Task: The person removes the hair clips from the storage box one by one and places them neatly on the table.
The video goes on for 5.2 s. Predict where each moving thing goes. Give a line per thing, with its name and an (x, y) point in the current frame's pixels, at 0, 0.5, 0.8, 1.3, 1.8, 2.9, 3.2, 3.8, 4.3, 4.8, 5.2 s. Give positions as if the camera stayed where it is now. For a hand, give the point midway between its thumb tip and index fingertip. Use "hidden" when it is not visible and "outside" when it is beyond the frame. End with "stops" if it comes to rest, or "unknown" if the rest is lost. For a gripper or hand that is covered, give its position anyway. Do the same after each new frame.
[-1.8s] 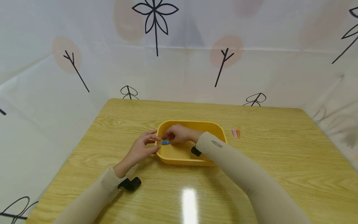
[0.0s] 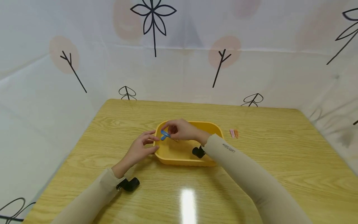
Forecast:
blue hair clip: (165, 134) (169, 125) (173, 119) (184, 116) (194, 118) (223, 121) (229, 122) (240, 127) (244, 130) (242, 134) (241, 134)
right hand: (170, 134) (174, 125) (178, 120) (190, 117) (200, 118) (229, 120) (235, 121) (245, 124) (250, 128) (249, 132) (247, 133)

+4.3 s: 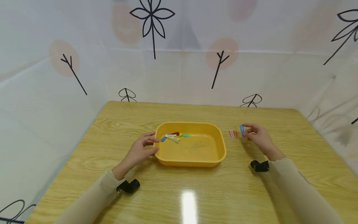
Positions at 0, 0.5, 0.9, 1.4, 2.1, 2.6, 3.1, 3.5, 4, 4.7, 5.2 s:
right hand: (249, 129) (248, 132) (246, 133) (248, 133) (246, 117) (235, 114) (222, 112) (212, 114) (200, 119) (188, 130) (182, 135)

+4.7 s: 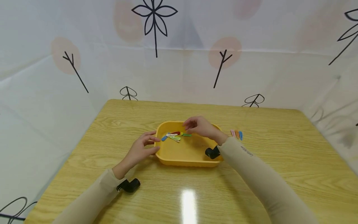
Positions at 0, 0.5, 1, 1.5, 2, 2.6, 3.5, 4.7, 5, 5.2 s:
light green hair clip: (177, 138) (177, 138) (177, 138) (177, 141) (180, 144) (179, 141) (177, 135) (191, 120) (198, 120) (203, 121)
right hand: (190, 129) (183, 135) (180, 139) (180, 142) (183, 143) (184, 141) (183, 134) (196, 121) (203, 120) (207, 120)

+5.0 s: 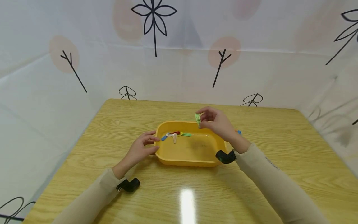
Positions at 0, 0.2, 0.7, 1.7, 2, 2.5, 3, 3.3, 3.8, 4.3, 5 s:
light green hair clip: (198, 119) (202, 120) (216, 121) (242, 124) (246, 126) (247, 132) (245, 134) stops
right hand: (203, 120) (207, 120) (221, 120) (247, 123) (251, 124) (253, 129) (251, 132) (251, 133) (250, 134) (250, 133) (251, 122)

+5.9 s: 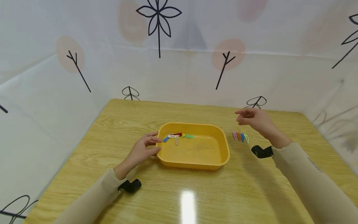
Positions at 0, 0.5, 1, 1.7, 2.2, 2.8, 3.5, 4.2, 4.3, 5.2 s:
right hand: (242, 118) (226, 116) (211, 118) (197, 127) (189, 134) (185, 138) (180, 141) (179, 143) (179, 142) (176, 138)

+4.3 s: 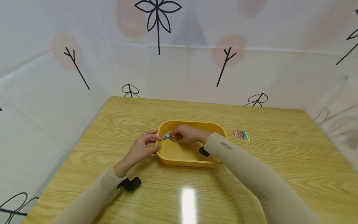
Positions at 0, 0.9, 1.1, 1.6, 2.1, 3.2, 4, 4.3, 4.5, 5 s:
pale beige hair clip: (172, 138) (171, 136) (170, 134) (171, 126) (182, 118) (217, 115) (234, 117) (243, 119) (247, 121) (255, 128)
right hand: (179, 140) (176, 136) (174, 134) (176, 127) (187, 120) (221, 117) (239, 117) (248, 119) (252, 121) (260, 128)

